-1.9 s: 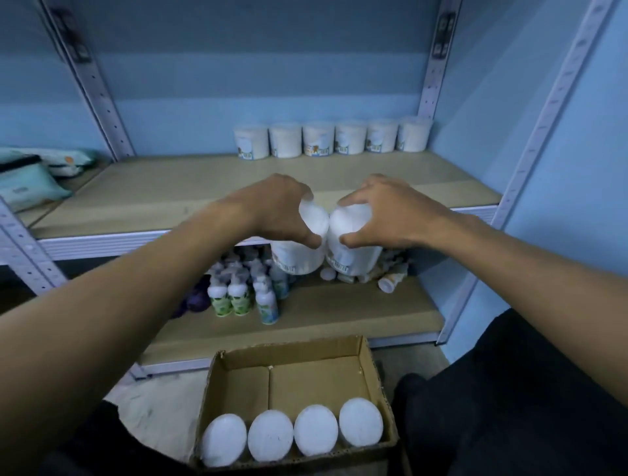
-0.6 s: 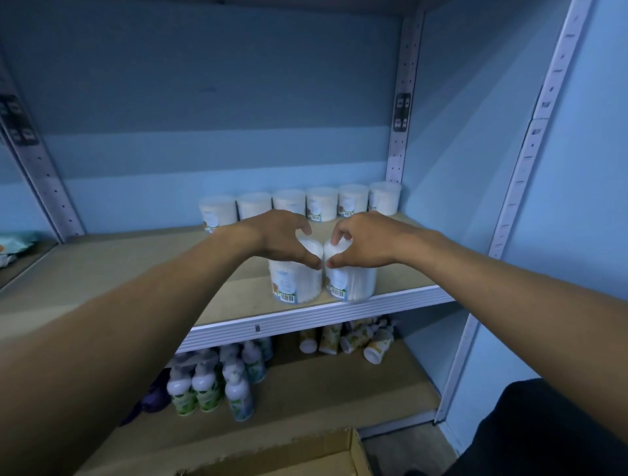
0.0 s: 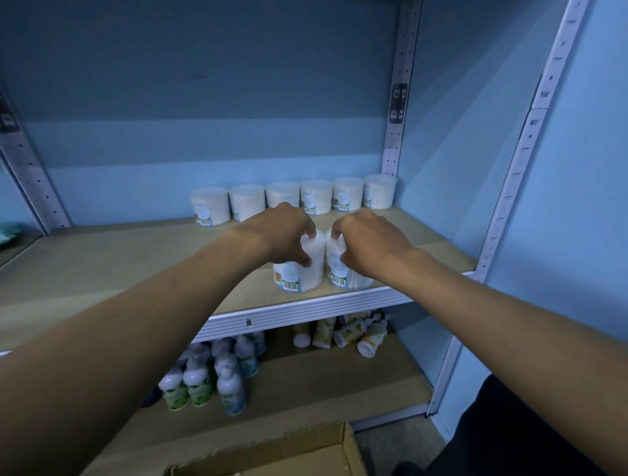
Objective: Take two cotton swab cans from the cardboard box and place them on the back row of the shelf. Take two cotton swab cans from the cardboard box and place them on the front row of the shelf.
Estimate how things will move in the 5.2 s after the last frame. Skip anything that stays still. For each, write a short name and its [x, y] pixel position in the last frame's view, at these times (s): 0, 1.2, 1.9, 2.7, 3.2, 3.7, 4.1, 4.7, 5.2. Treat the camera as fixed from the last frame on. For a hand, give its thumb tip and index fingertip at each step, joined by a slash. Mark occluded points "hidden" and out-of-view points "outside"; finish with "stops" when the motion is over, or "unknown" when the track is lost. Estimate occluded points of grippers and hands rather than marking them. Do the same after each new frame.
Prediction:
white cotton swab can: [299, 263] [352, 224] [360, 212] [365, 210] [365, 203] stops
white cotton swab can: [346, 262] [389, 223] [394, 211] [396, 206] [399, 202] stops
left hand: [312, 261]/[313, 232] [367, 220]/[364, 199] [374, 208]/[371, 189] [378, 209]/[374, 186] [370, 216]/[368, 188] [347, 246]/[343, 215] [296, 312]/[294, 278] [209, 474]/[217, 418] outside
right hand: [354, 248]/[341, 236] [392, 211]/[379, 196] [396, 201]/[386, 191] [396, 206]/[391, 188] [393, 212]/[389, 189] [374, 243]/[370, 216] [325, 304]/[321, 275] [236, 454]/[233, 416] outside

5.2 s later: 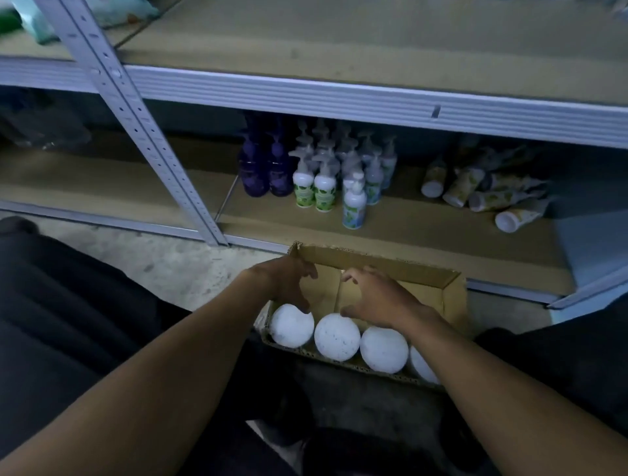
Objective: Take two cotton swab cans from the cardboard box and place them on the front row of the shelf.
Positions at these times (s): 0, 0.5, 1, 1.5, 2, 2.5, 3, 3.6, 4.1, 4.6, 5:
white cotton swab can: [291, 326] [295, 327] [296, 326] [298, 325] [297, 312] [302, 270] [329, 184] outside outside outside outside
white cotton swab can: [337, 337] [330, 336] [328, 336] [327, 333] [329, 320] [348, 270] [395, 197] outside outside outside outside
left hand: [309, 308]/[316, 273] [307, 338]/[315, 300] [306, 344]/[309, 301] [309, 344]/[308, 300] [311, 329]/[307, 288] [318, 279]/[317, 236] [354, 199]/[348, 154] outside outside outside outside
right hand: [341, 310]/[341, 276] [319, 342]/[328, 308] [313, 345]/[328, 314] [313, 345]/[327, 314] [314, 336]/[327, 302] [330, 291]/[342, 249] [372, 208]/[384, 152] outside outside outside [607, 6]/outside

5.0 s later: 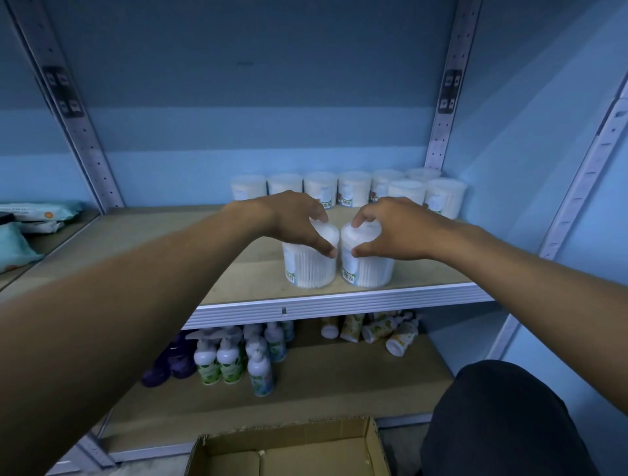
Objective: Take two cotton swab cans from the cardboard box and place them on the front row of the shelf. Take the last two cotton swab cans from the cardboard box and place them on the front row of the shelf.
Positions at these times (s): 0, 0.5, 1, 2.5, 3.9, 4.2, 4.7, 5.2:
white cotton swab can: [311, 257] [314, 256] [320, 241] [335, 211] [336, 205] stops
white cotton swab can: [367, 256] [365, 256] [365, 241] [369, 210] [368, 203] stops
left hand: [336, 249]/[327, 218] [320, 257]/[325, 227] [328, 239]/[329, 213] [344, 205]/[341, 187] [343, 204]/[341, 178] [333, 216]/[332, 189] [307, 292]/[305, 269] [315, 394]/[314, 358]
right hand: [351, 250]/[354, 225] [360, 251]/[354, 227] [364, 234]/[358, 215] [369, 203]/[365, 189] [362, 202]/[362, 179] [353, 212]/[353, 191] [334, 300]/[333, 280] [328, 397]/[327, 369]

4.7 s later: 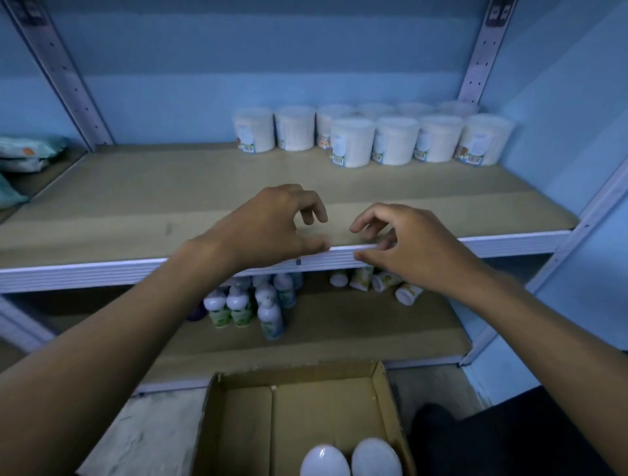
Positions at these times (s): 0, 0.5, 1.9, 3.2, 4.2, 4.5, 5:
white cotton swab can: [325, 463] [325, 463] outside [304, 407] [244, 313] [227, 250] [231, 216]
white cotton swab can: [376, 459] [376, 459] [365, 472] [338, 395] [329, 298] [317, 243] [304, 212]
left hand: [326, 245]/[323, 219] [333, 351]/[331, 314] outside/[333, 448] [318, 434]/[303, 376] [292, 293]/[279, 236] [281, 228]/[267, 166] [271, 202]/[261, 159]
right hand: [355, 254]/[356, 232] [344, 351]/[343, 324] outside/[358, 440] [326, 418]/[330, 364] [319, 286]/[314, 206] [300, 224]/[299, 154] [287, 202]/[294, 153]

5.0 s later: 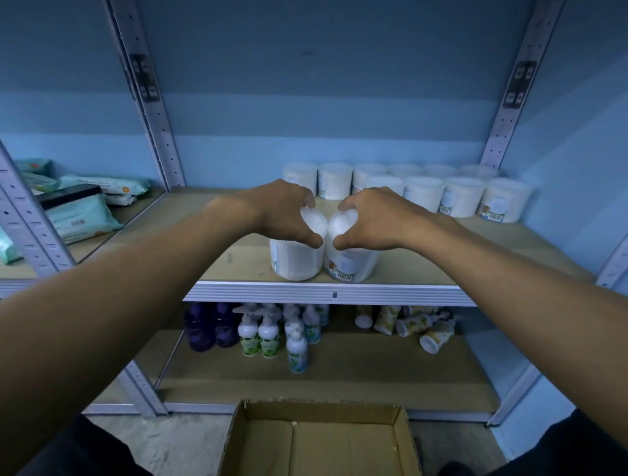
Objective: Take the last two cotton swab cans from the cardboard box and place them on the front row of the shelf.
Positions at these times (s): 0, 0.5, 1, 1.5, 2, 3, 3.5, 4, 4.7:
white cotton swab can: [297, 248] [295, 249] [295, 250] [296, 236] [298, 219] [300, 201] [301, 199] [300, 194] [300, 194]
white cotton swab can: [351, 249] [348, 252] [346, 251] [343, 238] [341, 220] [337, 202] [336, 200] [338, 191] [338, 191]
left hand: [321, 240]/[313, 206] [317, 240]/[313, 213] [303, 246]/[310, 224] [304, 230]/[310, 211] [308, 212]/[311, 195] [312, 194]/[311, 179] [311, 191]/[311, 177] [327, 196]/[325, 171] [441, 198]/[440, 172]
right hand: [334, 241]/[339, 203] [330, 249]/[337, 220] [345, 249]/[336, 226] [340, 231]/[333, 211] [338, 210]/[330, 194] [337, 188]/[333, 180] [338, 187]/[333, 178] [374, 190]/[370, 172] [481, 202]/[482, 176]

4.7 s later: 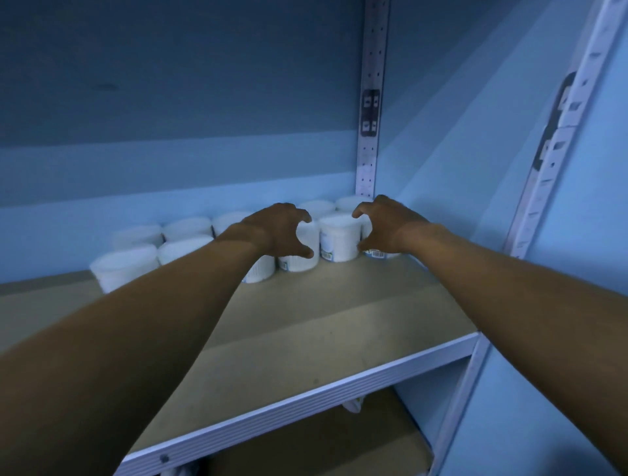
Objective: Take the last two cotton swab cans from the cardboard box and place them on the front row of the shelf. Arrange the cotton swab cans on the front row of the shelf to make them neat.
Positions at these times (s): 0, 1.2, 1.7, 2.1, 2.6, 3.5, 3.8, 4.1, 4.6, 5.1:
white cotton swab can: [339, 238] [344, 242] [345, 243] [349, 251] [354, 272] [370, 315] [370, 316] [370, 314] [374, 316] [375, 315]
white cotton swab can: [379, 238] [380, 239] [382, 240] [388, 249] [398, 266] [421, 298] [422, 300] [425, 296] stops
left hand: [313, 252]/[309, 217] [350, 241]/[357, 212] [353, 241]/[359, 213] [356, 251]/[363, 220] [364, 272]/[371, 235] [396, 320]/[391, 268] [401, 325]/[393, 270] [401, 322]/[392, 261] [400, 325]/[383, 270] [394, 319]/[380, 262]
right hand: [358, 247]/[354, 215] [370, 236]/[368, 212] [373, 237]/[371, 214] [378, 247]/[376, 223] [389, 266]/[384, 234] [410, 302]/[406, 273] [419, 305]/[409, 274] [411, 288]/[407, 251] [418, 294]/[409, 269] [419, 295]/[424, 263]

